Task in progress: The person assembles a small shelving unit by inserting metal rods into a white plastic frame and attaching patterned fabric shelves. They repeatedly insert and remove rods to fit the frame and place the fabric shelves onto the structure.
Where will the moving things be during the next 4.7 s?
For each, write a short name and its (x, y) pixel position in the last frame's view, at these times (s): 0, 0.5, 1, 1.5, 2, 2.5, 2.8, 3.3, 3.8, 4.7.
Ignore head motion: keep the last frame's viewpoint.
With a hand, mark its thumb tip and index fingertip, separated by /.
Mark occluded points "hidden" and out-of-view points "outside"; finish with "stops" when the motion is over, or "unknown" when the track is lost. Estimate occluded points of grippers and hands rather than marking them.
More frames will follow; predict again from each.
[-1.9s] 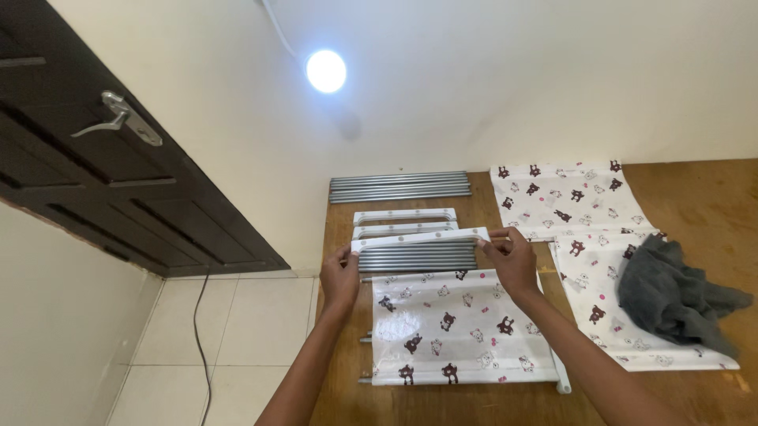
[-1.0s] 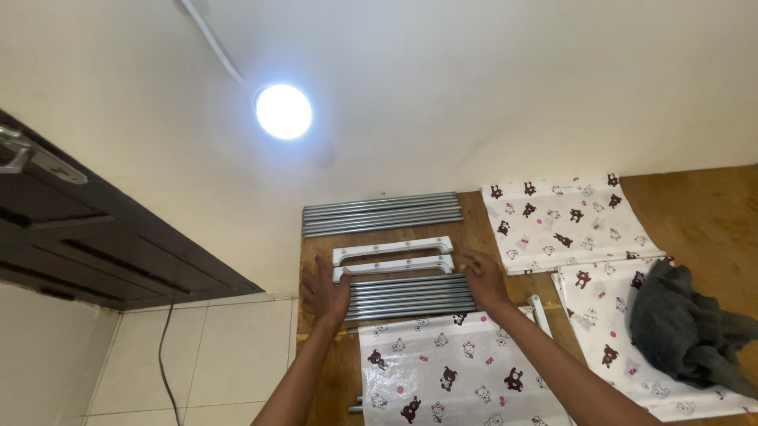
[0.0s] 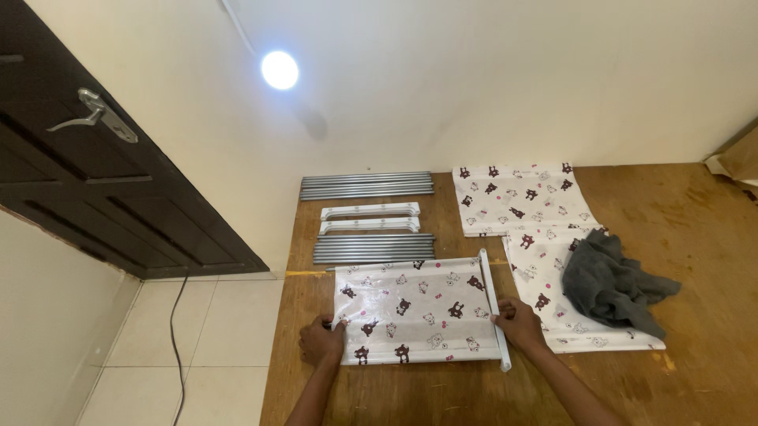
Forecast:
bear-patterned fabric shelf: (415, 311) (392, 314) (345, 317) (335, 316) (234, 327) (200, 279) (342, 251) (498, 185) (550, 148) (524, 207)
left hand: (345, 322)/(331, 320) (312, 323)/(307, 324) (264, 335)/(259, 328) (251, 356)/(249, 358) (133, 352)/(133, 350) (168, 239)/(170, 238) (329, 185)/(330, 186) (469, 113)/(462, 117) (491, 134)/(481, 125) (483, 231)/(480, 224)
right hand: (492, 317)/(499, 307) (495, 318)/(501, 309) (429, 321)/(428, 299) (425, 322)/(428, 297) (422, 323)/(429, 292) (345, 330)/(355, 279) (377, 334)/(394, 266) (590, 219)/(587, 196) (652, 141)/(648, 120) (595, 231)/(583, 202)

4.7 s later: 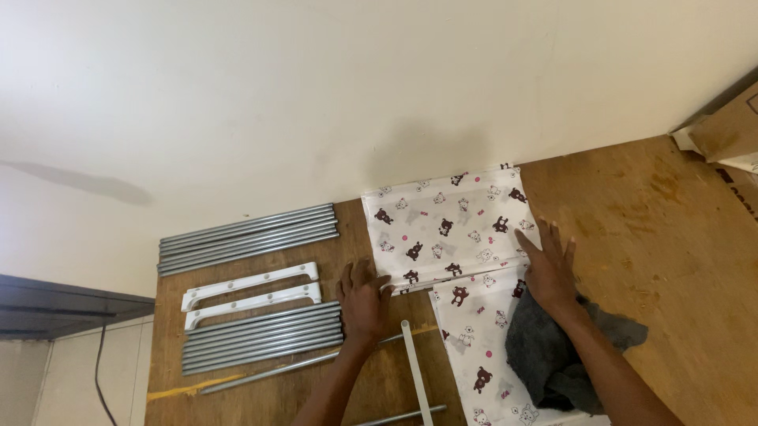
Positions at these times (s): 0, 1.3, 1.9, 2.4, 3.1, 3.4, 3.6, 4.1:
long metal rod: (397, 417) outside (203, 362) (232, 287) (255, 252) stops
left hand: (388, 291)/(386, 279) outside outside/(6, 425) (72, 330)/(81, 319) (152, 276)/(150, 272) (155, 297)/(140, 283) (145, 349)/(129, 327) outside
right hand: (535, 269)/(518, 231) (365, 416)/(362, 399) (395, 320)/(405, 312) (361, 260)/(364, 257) (347, 236)/(347, 231) (353, 254)/(350, 238) (372, 307)/(369, 296) (399, 413)/(400, 395)

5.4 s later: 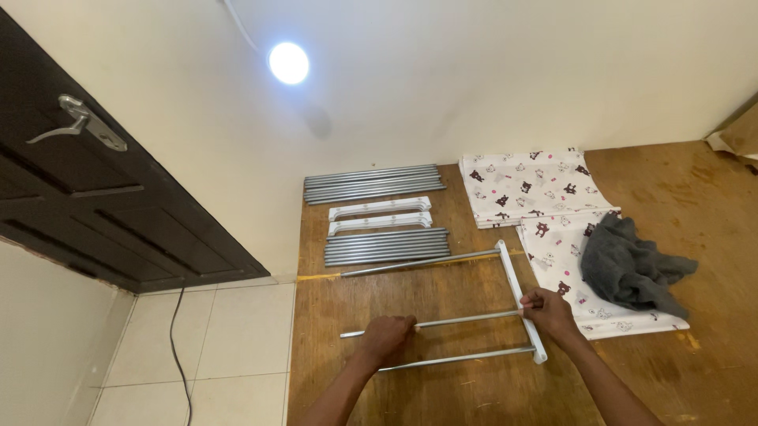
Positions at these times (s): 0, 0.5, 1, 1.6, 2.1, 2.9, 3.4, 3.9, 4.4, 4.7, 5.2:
long metal rod: (431, 323) (431, 319) (430, 317) (427, 309) (424, 313) (399, 287) (409, 237) (389, 198) (374, 199) stops
left hand: (414, 328)/(408, 327) (412, 325)/(413, 321) (417, 322)/(409, 324) (406, 312)/(407, 310) (411, 311)/(400, 322) (383, 291)/(371, 304) (378, 245)/(370, 247) (319, 209)/(311, 200) (302, 198)/(296, 202) (305, 199)/(294, 200) (372, 263)/(371, 252)
right hand: (520, 313)/(524, 305) (520, 309)/(524, 304) (520, 307)/(524, 304) (516, 303)/(519, 300) (516, 305)/(520, 302) (516, 302)/(519, 298) (508, 220)/(496, 216) (470, 183)/(476, 185) (447, 191)/(446, 188) (450, 191)/(452, 180) (503, 259)/(510, 241)

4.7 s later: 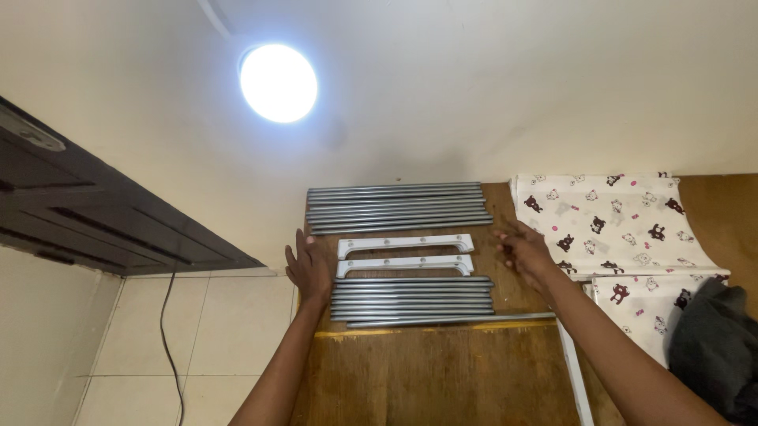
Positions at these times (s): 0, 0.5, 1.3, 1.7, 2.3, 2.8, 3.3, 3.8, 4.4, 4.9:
white plastic bracket: (574, 377) (579, 384) (596, 395) (571, 383) (566, 360) (566, 360) (566, 360) (566, 360) (563, 346) (541, 266)
long metal rod: (450, 319) (460, 319) (436, 329) (428, 322) (410, 254) (404, 202) (401, 210) hidden hidden hidden
long metal rod: outside outside outside outside hidden hidden hidden hidden outside (433, 377)
left hand: (312, 237)/(298, 230) (394, 341)/(395, 325) (420, 363)/(402, 362) (382, 355)/(395, 346) (370, 276)/(376, 265) (324, 204)/(305, 191) (318, 203)/(297, 191) (338, 307)/(320, 279) outside/(400, 425) (388, 404)/(388, 393)
right hand: (504, 236)/(506, 218) (567, 341)/(579, 317) (596, 374)/(606, 348) (559, 362)/(567, 344) (536, 252)/(537, 253) (498, 184)/(502, 187) (499, 195)/(497, 184) (560, 325)/(570, 311) (563, 376)/(575, 378) (546, 330)/(547, 311)

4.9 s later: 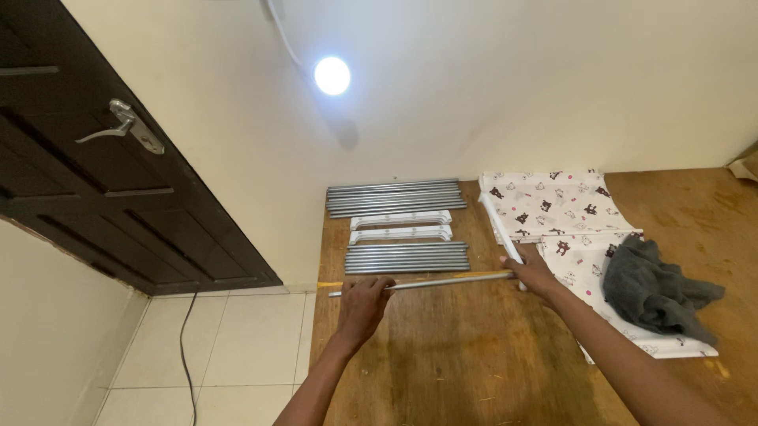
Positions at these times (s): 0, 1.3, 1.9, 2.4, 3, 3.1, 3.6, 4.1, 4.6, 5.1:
white plastic bracket: (503, 238) (500, 279) (500, 279) (500, 279) (500, 279) (502, 277) (494, 240) (423, 240) (402, 236) (403, 228)
long metal rod: (422, 284) (414, 247) (400, 202) (396, 180) (389, 183) stops
left hand: (391, 292)/(391, 286) (372, 247)/(382, 241) (363, 201)/(365, 196) (354, 183)/(355, 180) (351, 184)/(353, 180) (355, 186)/(356, 183) (428, 219)/(425, 197) (375, 232)/(375, 227) (356, 233)/(346, 233) (360, 236)/(350, 227)
right hand: (501, 260)/(503, 253) (502, 274)/(508, 261) (481, 199)/(483, 196) (458, 178)/(460, 175) (477, 210)/(482, 209) (481, 231)/(491, 228) (494, 238)/(494, 230) (484, 231)/(486, 230) (457, 232)/(457, 230) (454, 226)/(455, 222)

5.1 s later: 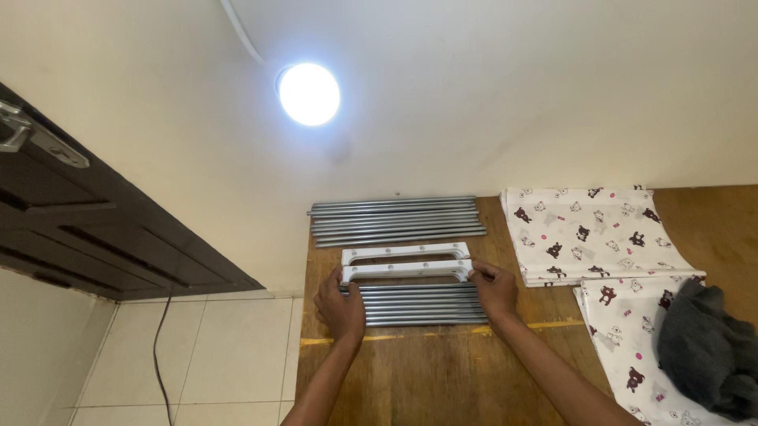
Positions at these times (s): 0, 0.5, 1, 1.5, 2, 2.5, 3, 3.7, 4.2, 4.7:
left hand: (352, 285)/(340, 269) (375, 286)/(350, 260) (454, 340)/(429, 289) outside outside unknown
right hand: (472, 272)/(473, 264) (505, 274)/(507, 263) (661, 336)/(634, 290) (537, 403)/(520, 330) outside/(316, 419) outside unknown

